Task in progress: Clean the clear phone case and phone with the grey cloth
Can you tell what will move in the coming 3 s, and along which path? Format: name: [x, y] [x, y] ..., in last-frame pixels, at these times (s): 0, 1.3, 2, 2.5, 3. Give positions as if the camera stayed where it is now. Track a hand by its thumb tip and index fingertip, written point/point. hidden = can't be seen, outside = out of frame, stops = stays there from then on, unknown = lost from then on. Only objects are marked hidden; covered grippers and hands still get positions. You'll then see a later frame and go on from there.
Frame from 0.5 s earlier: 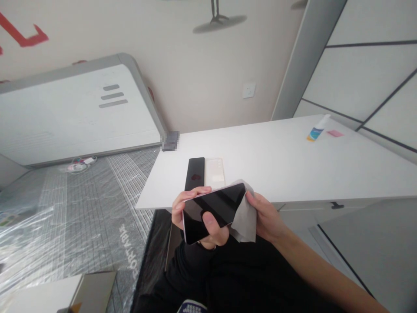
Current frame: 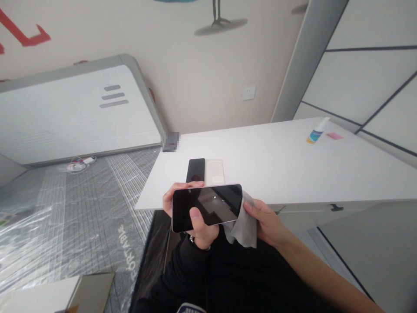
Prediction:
smartphone with black screen: [207, 208] [232, 196] [251, 212] [250, 210] [247, 206]
grey cloth: [242, 226] [248, 223] [264, 222] [262, 228] [261, 231]
left hand: [197, 207]/[197, 187] [226, 184]/[216, 166] [259, 207]/[234, 163] [263, 204]/[245, 163] [247, 186]/[242, 160]
right hand: [241, 202]/[232, 208] [243, 202]/[233, 203] [258, 188]/[228, 178] [262, 184]/[232, 175] [250, 191]/[229, 190]

